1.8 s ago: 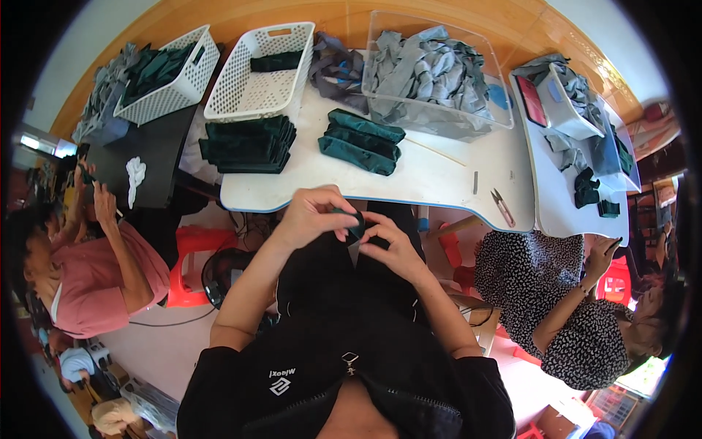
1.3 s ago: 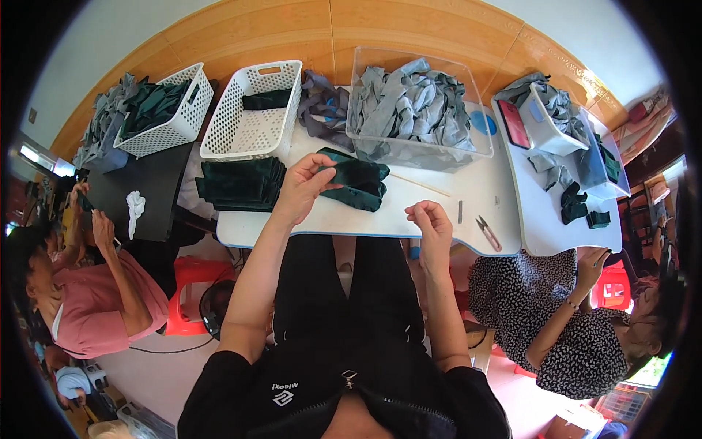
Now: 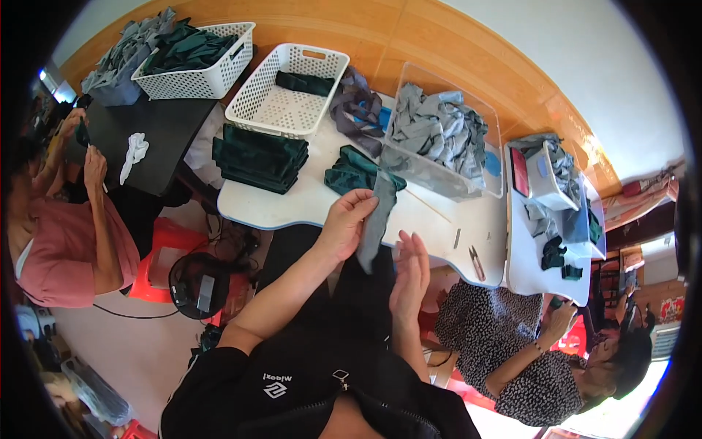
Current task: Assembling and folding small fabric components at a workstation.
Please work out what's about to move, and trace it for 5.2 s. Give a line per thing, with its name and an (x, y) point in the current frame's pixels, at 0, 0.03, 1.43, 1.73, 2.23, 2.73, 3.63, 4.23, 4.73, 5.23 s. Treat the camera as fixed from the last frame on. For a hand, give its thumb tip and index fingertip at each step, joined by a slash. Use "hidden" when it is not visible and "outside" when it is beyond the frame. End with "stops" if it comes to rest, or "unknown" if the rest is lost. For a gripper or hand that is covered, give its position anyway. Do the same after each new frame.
green velvet strip with grey backing: (376, 219) (378, 226) (335, 307) (330, 304) (347, 271) (357, 243) (361, 236) (326, 281) (358, 270) (368, 249)
left hand: (365, 210)/(371, 207) (371, 215)/(374, 212) (332, 331)/(333, 329) (328, 317)/(332, 307) (340, 277)/(342, 271) (362, 255)/(364, 252) (353, 226)/(351, 227) (362, 266)/(360, 263) (346, 284)/(351, 271) (346, 251)/(346, 247)
right hand: (402, 263)/(408, 245) (405, 266)/(412, 248) (340, 328)/(340, 323) (334, 320)/(329, 315) (353, 285)/(351, 278) (359, 254)/(358, 246) (361, 250)/(365, 240) (333, 287)/(346, 310) (393, 270)/(351, 281) (362, 277)/(363, 248)

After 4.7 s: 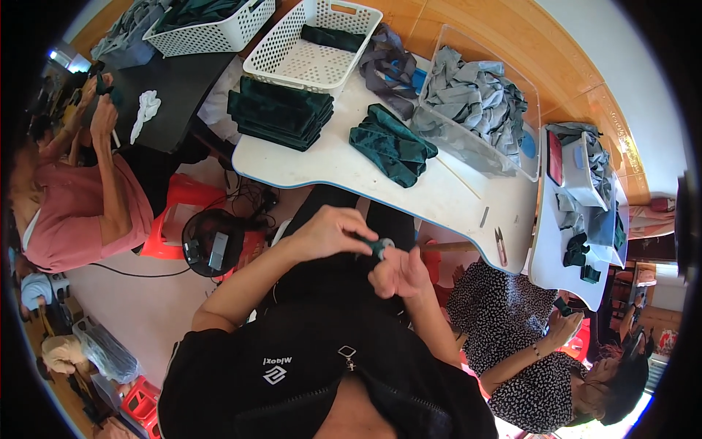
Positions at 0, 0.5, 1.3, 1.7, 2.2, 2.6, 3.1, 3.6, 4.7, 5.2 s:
green velvet strip with grey backing: (378, 248) (393, 224) (394, 205) (382, 205) (383, 210) (378, 213) (380, 217) (381, 216) (377, 213) (378, 220)
left hand: (363, 263)/(370, 248) (367, 225)/(368, 220) (379, 229)/(382, 222) (375, 214)/(376, 214) (374, 211)/(376, 215) (382, 223)/(381, 218) (381, 222)/(382, 222) (381, 221)/(382, 221) (375, 212)/(377, 213) (386, 227)/(383, 236)
right hand: (419, 253)/(369, 260) (382, 256)/(388, 221) (423, 204)/(408, 185) (377, 222)/(385, 212) (390, 221)/(389, 210) (382, 225)/(382, 210) (381, 227)/(380, 218) (383, 227)/(382, 213) (379, 227)/(380, 204) (379, 229)/(378, 212)

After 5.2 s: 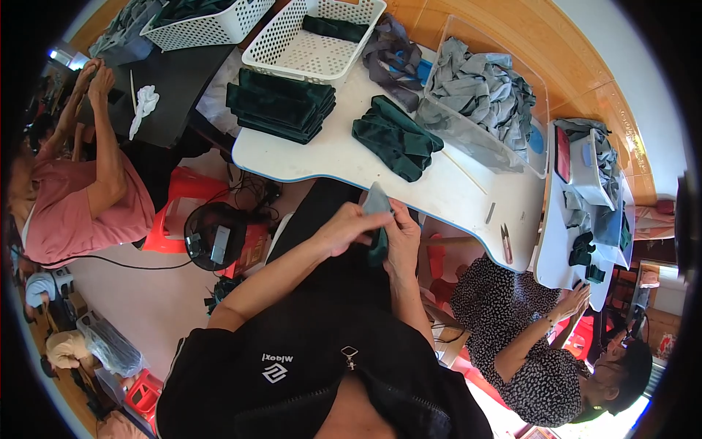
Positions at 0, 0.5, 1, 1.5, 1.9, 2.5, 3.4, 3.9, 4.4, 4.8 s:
green velvet strip with grey backing: (377, 219) (381, 216) (380, 223) (387, 205) (364, 217) (366, 225) (362, 243) (402, 258) (389, 243) (382, 240)
left hand: (385, 227)/(383, 236) (380, 214)/(384, 217) (382, 226)/(390, 227) (385, 216)/(381, 212) (370, 215)/(369, 210) (352, 218)/(359, 201) (341, 253)/(343, 245) (346, 256)/(349, 250) (368, 252)/(369, 247) (360, 249)/(362, 241)
right hand: (379, 228)/(378, 210) (386, 225)/(389, 211) (377, 227)/(379, 214) (379, 220)/(382, 213) (354, 236)/(351, 231) (388, 250)/(350, 239) (397, 243)/(345, 253) (439, 275)/(389, 268) (435, 257)/(377, 251) (428, 251)/(370, 247)

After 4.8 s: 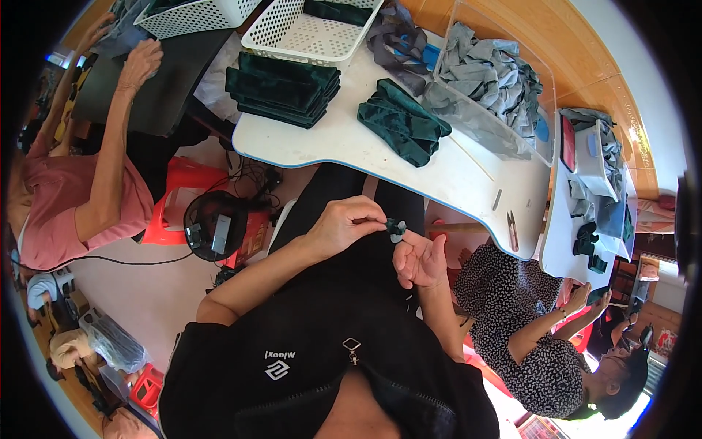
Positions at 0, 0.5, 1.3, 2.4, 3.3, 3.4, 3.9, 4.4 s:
green velvet strip with grey backing: (395, 229) (385, 254) (379, 231) (414, 113) stops
green velvet strip with grey backing: hidden hidden hidden (539, 53) (426, 137) (425, 155) (409, 191) (420, 177)
left hand: (377, 241)/(378, 231) (363, 269)/(362, 263) (325, 226)/(324, 224) (421, 151)/(427, 126) (430, 145)/(443, 133) (414, 150)/(429, 139) (408, 191)/(411, 180) (414, 195)/(402, 190)
right hand: (447, 242)/(385, 238) (426, 269)/(374, 268) (401, 254)/(396, 253) (561, 60)/(556, 53) (464, 194)/(472, 171) (439, 209)/(456, 182) (414, 221)/(410, 212) (413, 207)/(412, 202)

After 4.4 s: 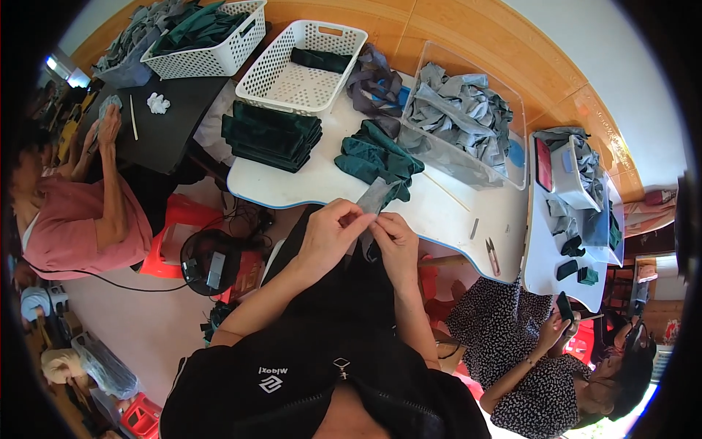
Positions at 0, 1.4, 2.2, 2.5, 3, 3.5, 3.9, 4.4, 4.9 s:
green velvet strip with grey backing: (370, 211) (374, 231) (378, 224) (368, 236) (364, 245) (353, 224) (363, 250) (363, 231) (353, 234)
left hand: (363, 225)/(354, 222) (382, 233)/(382, 225) (376, 232)/(362, 238) (370, 238)/(355, 241) (353, 254)/(360, 234) (343, 229)/(345, 222) (344, 241)/(351, 225) (350, 249)/(354, 243) (354, 258)/(356, 257)
right hand: (367, 236)/(367, 232) (377, 239)/(379, 231) (371, 240)/(375, 232) (366, 251)/(366, 250) (395, 259)/(371, 263) (370, 262)/(385, 228) (371, 253)/(373, 228) (358, 248)/(365, 242) (362, 249)/(358, 241)

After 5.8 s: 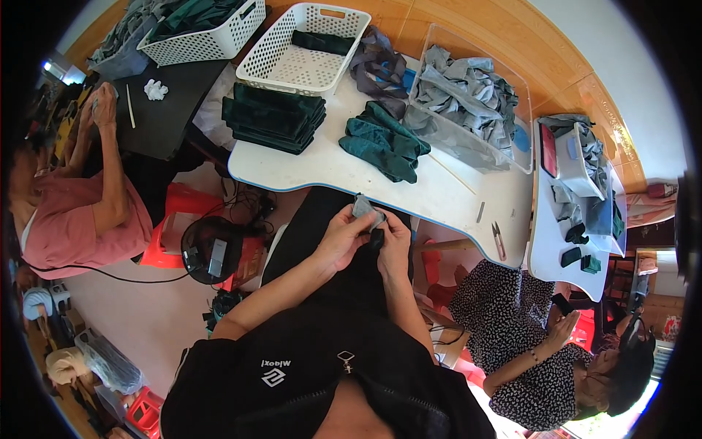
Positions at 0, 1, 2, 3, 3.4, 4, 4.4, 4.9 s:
green velvet strip with grey backing: (370, 219) (373, 217) (355, 234) (408, 230) (411, 137) (392, 130) stops
green velvet strip with grey backing: hidden hidden hidden hidden hidden (477, 81) (398, 175) (400, 195)
left hand: (369, 227)/(368, 219) (370, 233)/(373, 234) (354, 245)/(360, 243) (374, 241)/(379, 240) (371, 169)/(378, 148) (400, 203)/(408, 197) (392, 180)/(397, 177) (397, 199)/(401, 195)
right hand: (371, 233)/(369, 218) (375, 233)/(380, 220) (353, 255)/(350, 258) (425, 233)/(424, 222) (470, 163)/(471, 153) (483, 109)/(488, 107) (408, 216)/(406, 204) (404, 217)/(401, 213)

